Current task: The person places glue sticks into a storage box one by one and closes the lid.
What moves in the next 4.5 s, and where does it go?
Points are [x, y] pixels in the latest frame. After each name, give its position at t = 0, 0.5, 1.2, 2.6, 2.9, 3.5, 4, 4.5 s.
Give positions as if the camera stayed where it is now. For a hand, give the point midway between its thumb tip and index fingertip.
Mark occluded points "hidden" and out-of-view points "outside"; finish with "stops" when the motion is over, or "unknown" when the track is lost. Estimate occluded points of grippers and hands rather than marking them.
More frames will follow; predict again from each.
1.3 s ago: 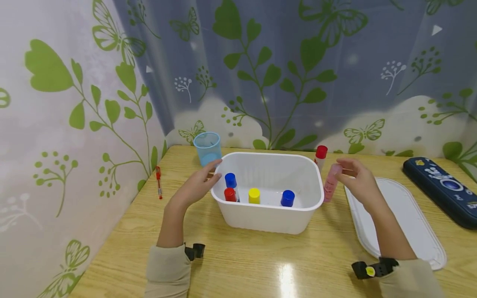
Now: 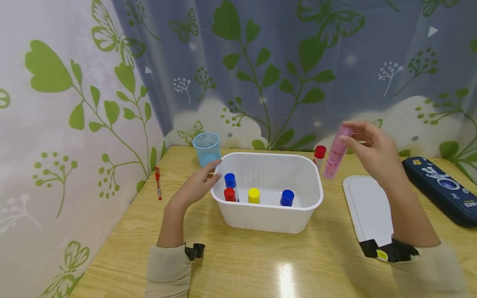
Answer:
pink glue stick: [338, 152] [314, 145] [275, 151] [253, 176] [253, 179] [252, 183] stops
right hand: [336, 132] [313, 123] [272, 131] [250, 163] [249, 167] [250, 174] stops

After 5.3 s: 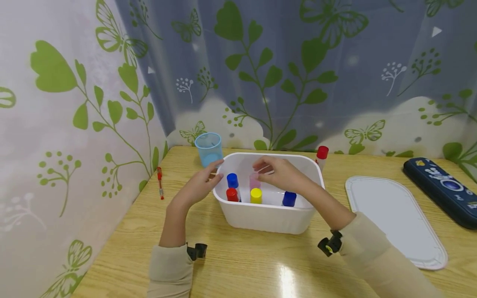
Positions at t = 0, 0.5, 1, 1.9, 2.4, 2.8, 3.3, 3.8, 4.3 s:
red-capped white glue stick: [320, 160] [320, 160] [320, 160] [324, 155] [338, 141] [334, 137] [307, 146] [288, 160] [282, 175]
right hand: [255, 171] [299, 141] [321, 145] [322, 142] [337, 125] [332, 119] [305, 128] [286, 143] [280, 158]

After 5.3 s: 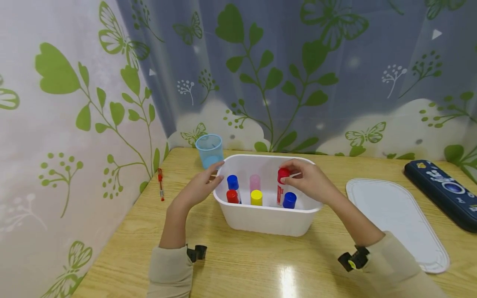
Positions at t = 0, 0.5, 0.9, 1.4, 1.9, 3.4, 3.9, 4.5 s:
right hand: [279, 173] [278, 177] [279, 178] [280, 179] [280, 179] [279, 172] [331, 171] [406, 204]

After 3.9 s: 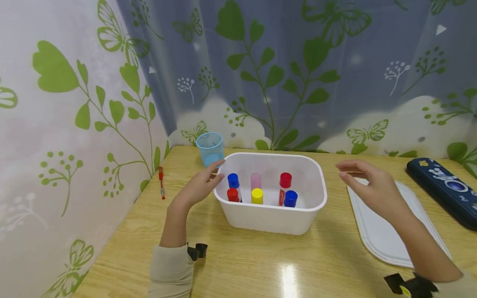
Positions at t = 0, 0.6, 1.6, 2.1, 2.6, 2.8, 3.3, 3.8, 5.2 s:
white storage box lid: [390, 225] [390, 225] [399, 221] [400, 221] [398, 219] [397, 218] [395, 216] [396, 216] [405, 182]
right hand: [332, 169] [408, 202] [421, 226] [425, 227] [420, 219] [422, 217] [419, 216] [416, 214] [427, 180]

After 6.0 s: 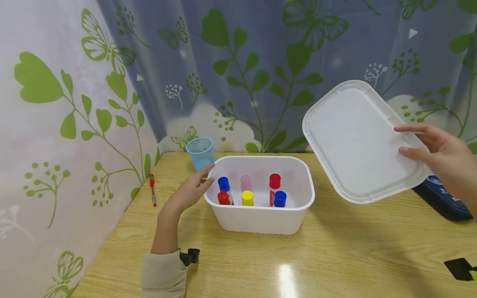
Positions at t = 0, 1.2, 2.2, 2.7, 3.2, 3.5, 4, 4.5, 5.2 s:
white storage box lid: [364, 142] [297, 147] [271, 167] [256, 180] [256, 182] [257, 182] stops
left hand: [216, 171] [239, 156] [239, 173] [225, 187] [225, 189] [226, 193] [227, 200] [227, 201] [228, 178]
right hand: [387, 138] [322, 162] [294, 188] [289, 205] [286, 205] [287, 205] [289, 204] [290, 205] [292, 174]

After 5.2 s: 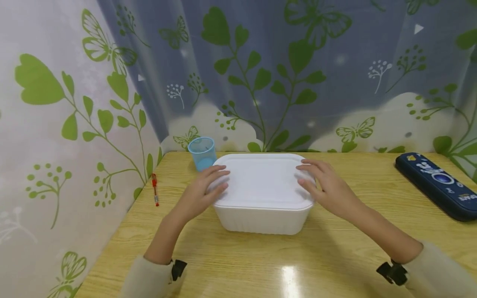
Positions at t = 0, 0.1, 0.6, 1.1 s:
left hand: [229, 178] [229, 170] [229, 161] unknown
right hand: [294, 175] [295, 169] [297, 163] unknown

